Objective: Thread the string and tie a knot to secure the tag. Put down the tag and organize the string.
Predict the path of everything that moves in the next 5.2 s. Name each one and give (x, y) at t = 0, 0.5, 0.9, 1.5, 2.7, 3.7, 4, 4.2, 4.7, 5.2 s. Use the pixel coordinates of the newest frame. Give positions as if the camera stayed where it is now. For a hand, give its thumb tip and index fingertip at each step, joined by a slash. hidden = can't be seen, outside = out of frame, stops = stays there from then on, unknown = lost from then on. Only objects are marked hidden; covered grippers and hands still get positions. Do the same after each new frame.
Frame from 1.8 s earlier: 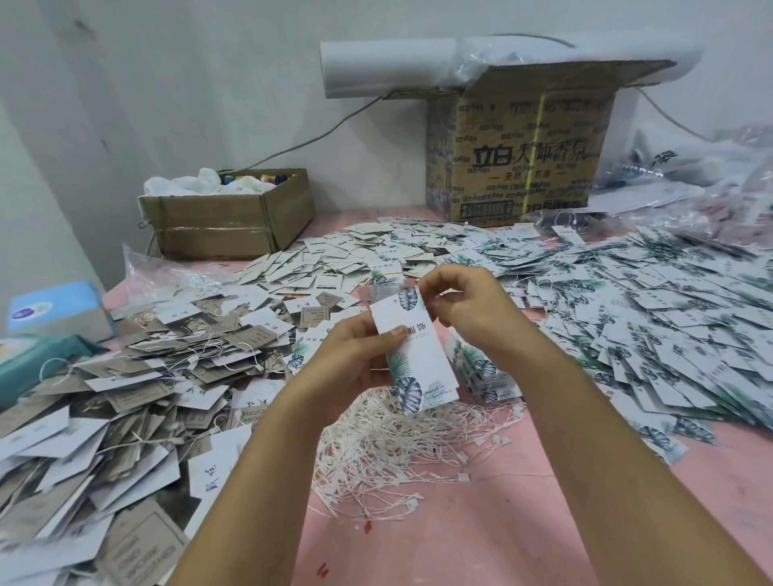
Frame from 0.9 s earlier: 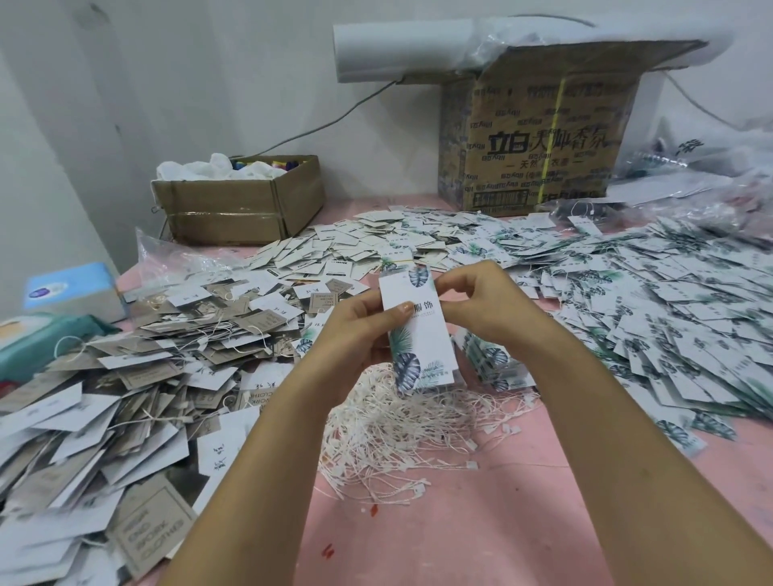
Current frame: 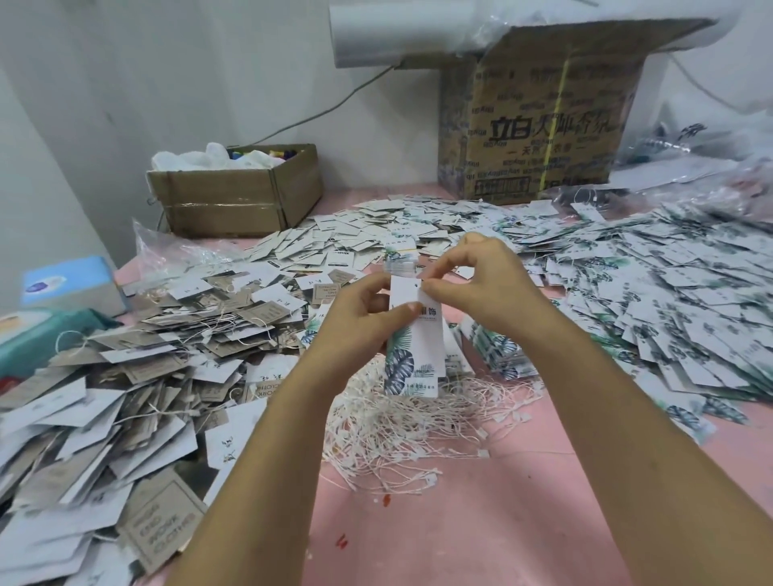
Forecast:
leaf-print hang tag: (414, 337) (432, 336) (424, 339) (389, 319) (409, 350) stops
white tag string: (422, 280) (422, 282) (407, 287) (418, 275) (414, 281) (412, 274) (412, 273) (411, 272) (413, 278) (412, 288)
left hand: (417, 302)/(423, 283) (394, 298)/(428, 292) (402, 291)/(407, 298) (363, 271)/(361, 277) (411, 292)/(408, 275) (414, 280)/(404, 266) (414, 280)/(400, 265) (414, 280)/(400, 265) (417, 285)/(407, 268) (416, 281)/(400, 271)
right hand: (419, 278)/(417, 279) (423, 276)/(421, 278) (406, 289)/(411, 294) (445, 270)/(447, 289) (414, 276)/(420, 280) (419, 277)/(412, 267) (419, 280)/(414, 265) (416, 278)/(412, 268) (410, 275)/(411, 283) (409, 276)/(410, 282)

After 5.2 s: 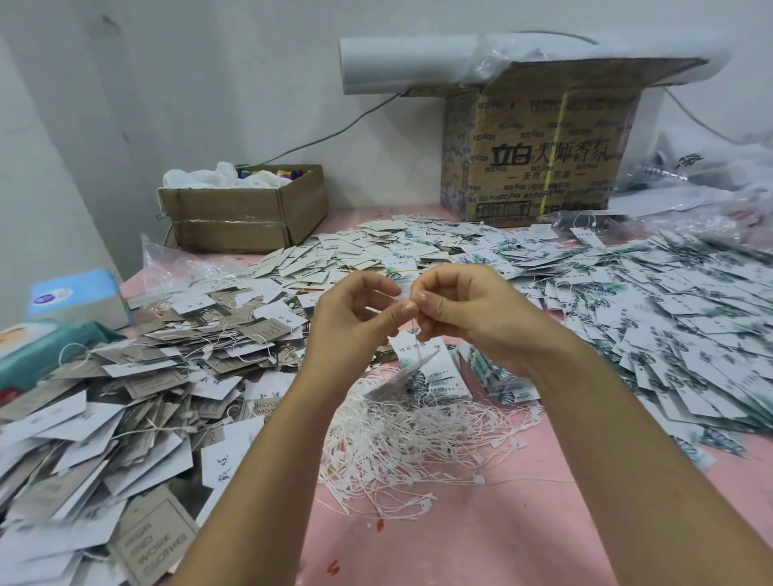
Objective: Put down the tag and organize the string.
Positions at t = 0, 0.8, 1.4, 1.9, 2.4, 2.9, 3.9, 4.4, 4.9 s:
leaf-print hang tag: (402, 373) (409, 355) (420, 346) (512, 293) (582, 391) (560, 398) stops
white tag string: (411, 312) (424, 292) hidden hidden hidden hidden hidden hidden hidden
white tag string: hidden hidden hidden hidden hidden hidden (431, 362) (422, 336) (475, 345)
left hand: (414, 305)/(400, 294) (416, 342)/(402, 286) (412, 318)/(387, 277) (424, 355)/(416, 331) (459, 369)/(445, 375) (448, 384)/(452, 388) (413, 347)/(422, 357) (414, 330)/(417, 332) (390, 344)/(395, 347)
right hand: (408, 299)/(409, 306) (443, 277)/(440, 266) (410, 321)/(406, 326) (526, 275)/(521, 243) (579, 352)/(571, 351) (539, 313)/(534, 321) (449, 358)/(454, 368) (429, 345)/(415, 331) (460, 313)/(444, 316)

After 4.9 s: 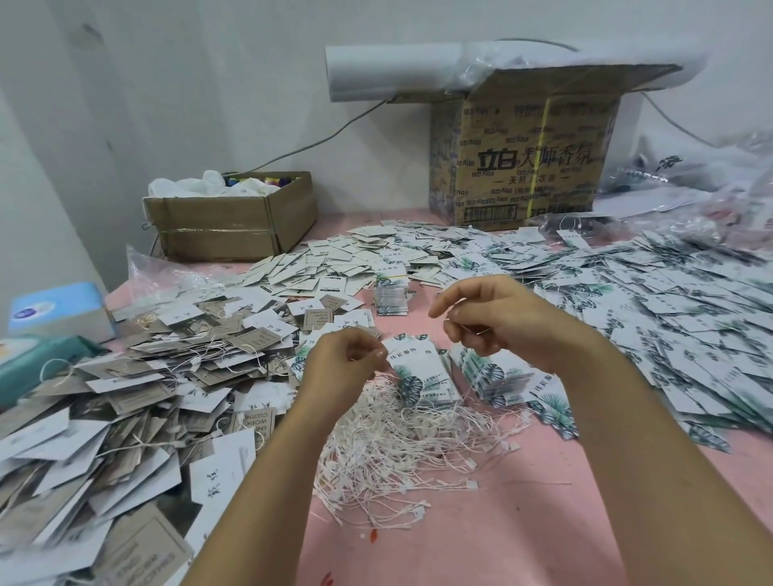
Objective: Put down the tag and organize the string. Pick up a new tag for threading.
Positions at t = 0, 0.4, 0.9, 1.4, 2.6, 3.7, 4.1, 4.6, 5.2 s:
white tag string: (465, 350) (456, 356) (440, 349) (433, 347) (441, 345) hidden hidden hidden hidden
translucent leaf-print tag: (495, 369) (495, 369) (495, 369) (495, 369) (495, 369) (495, 369) (486, 356) (491, 337) (434, 335)
left hand: (380, 351)/(385, 353) (376, 353)/(387, 352) (411, 343)/(425, 350) (431, 348)/(432, 345) (361, 344)/(364, 357) (402, 363)/(402, 380) (411, 368)/(418, 383) (393, 366)/(398, 361) (421, 348)/(421, 322)
right hand: (449, 319)/(433, 322) (451, 335)/(442, 342) (435, 328)/(434, 345) (423, 338)/(421, 333) (420, 321)/(438, 341) (473, 284)/(451, 274) (469, 349)/(512, 353) (492, 317)/(518, 327) (429, 318)/(451, 336)

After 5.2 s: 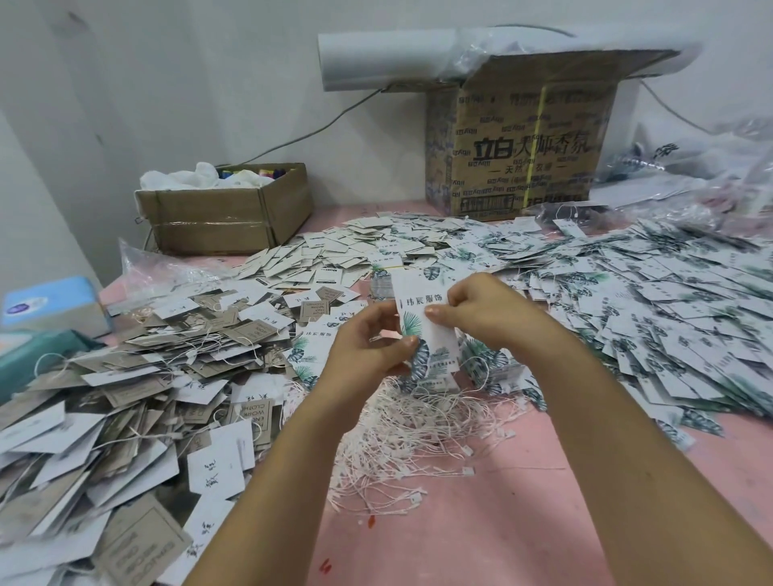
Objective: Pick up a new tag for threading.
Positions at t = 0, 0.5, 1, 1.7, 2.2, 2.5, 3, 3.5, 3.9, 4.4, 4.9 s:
white tag string: hidden (440, 284) (419, 291) (416, 292) (418, 295) (409, 298) (400, 303) (408, 303) (400, 296) (400, 299) (396, 304)
narrow leaf-print tag: (417, 347) (413, 342) (426, 342) (428, 342) (433, 341) (424, 346) (417, 352) (380, 346) (381, 345) (398, 363) (397, 362)
translucent leaf-print tag: (428, 321) (418, 344) (433, 347) (431, 346) (435, 345) (427, 349) (420, 354) (384, 348) (386, 347) (401, 364) (399, 363)
left hand: (417, 338)/(417, 311) (404, 315)/(399, 288) (415, 310)/(423, 300) (417, 309)/(424, 290) (418, 311)/(432, 293) (406, 307)/(417, 303) (401, 305)/(408, 310) (338, 309)/(349, 307) (345, 307)/(347, 295) (401, 297)/(406, 295) (401, 288)/(404, 292)
right hand: (424, 307)/(447, 325) (443, 271)/(444, 277) (415, 281)/(423, 291) (413, 281)/(416, 284) (415, 288)/(420, 292) (403, 295)/(406, 298) (391, 299)/(408, 310) (454, 286)/(451, 315) (442, 282)/(447, 278) (400, 284)/(402, 290) (398, 269)/(402, 283)

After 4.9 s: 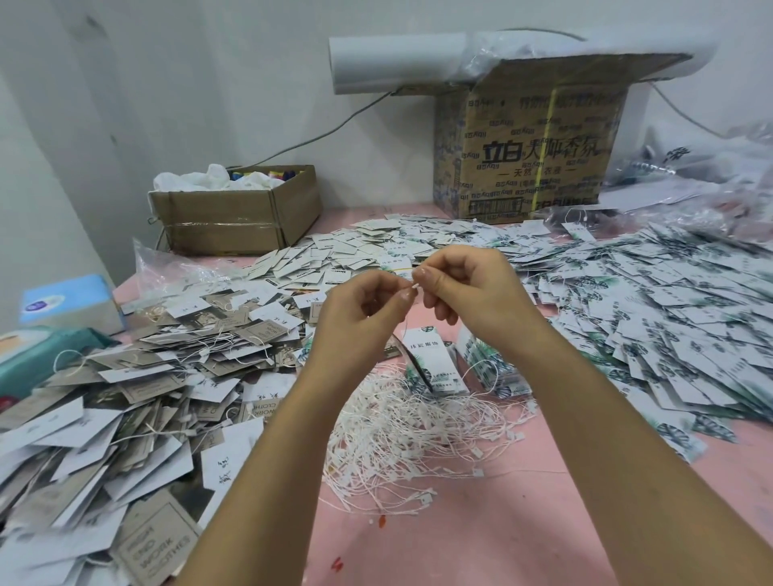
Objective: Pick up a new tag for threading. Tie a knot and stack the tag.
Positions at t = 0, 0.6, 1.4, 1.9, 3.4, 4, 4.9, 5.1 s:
narrow leaf-print tag: (413, 362) (411, 368) (414, 373) (416, 368) (439, 363) (482, 316) (570, 383) (567, 384)
translucent leaf-print tag: (414, 364) (412, 370) (415, 374) (417, 369) (440, 363) (482, 316) (570, 383) (567, 384)
white tag string: hidden hidden hidden hidden hidden hidden (491, 391) (479, 376)
left hand: (413, 290)/(417, 294) (409, 286)/(412, 290) (415, 302)/(420, 309) (426, 300)/(406, 293) (408, 320)/(413, 265) (419, 308)/(398, 283) (477, 382)/(479, 391) (469, 371)/(479, 386)
right hand: (410, 271)/(414, 285) (406, 277)/(411, 285) (403, 291)/(414, 291) (414, 289)/(414, 294) (440, 326)/(438, 322) (466, 274)/(464, 275) (557, 343)/(553, 341) (540, 348)/(544, 348)

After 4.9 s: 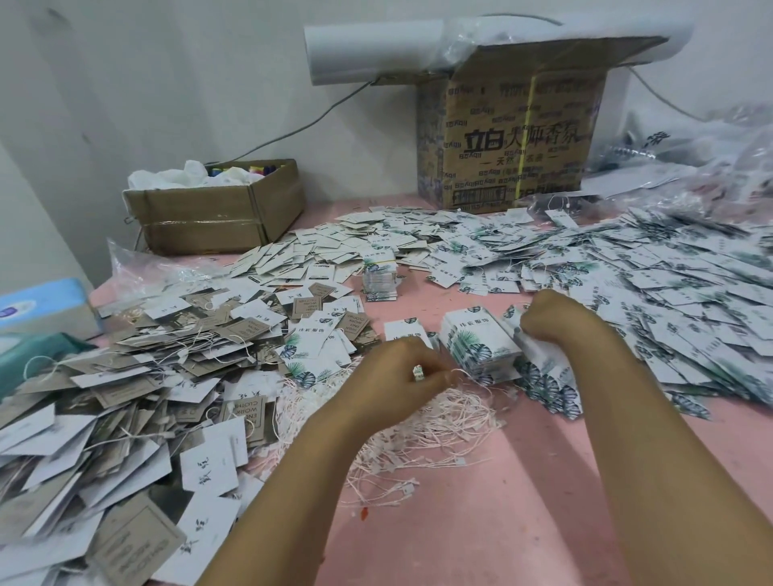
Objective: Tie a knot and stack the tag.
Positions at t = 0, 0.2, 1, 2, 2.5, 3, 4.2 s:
narrow leaf-print tag: (550, 369) (546, 370) (541, 368) (536, 374) stops
translucent leaf-print tag: (550, 369) (546, 370) (541, 368) (536, 374) stops
white tag string: (471, 379) (458, 365) (452, 361) (397, 332) (411, 320) (490, 252) (435, 226)
narrow leaf-print tag: (408, 333) (408, 333) (408, 333) (408, 333) (408, 333) (406, 354) (423, 322)
left hand: (457, 371)/(460, 381) (449, 361)/(458, 376) (436, 345)/(436, 364) (398, 310)/(401, 335) (397, 314)/(412, 330) (417, 368)/(413, 373) (479, 356)/(464, 342)
right hand: (538, 330)/(534, 328) (521, 335)/(525, 335) (514, 312)/(525, 322) (399, 332)/(375, 318) (403, 302)/(418, 313) (512, 255)/(481, 242) (437, 228)/(412, 195)

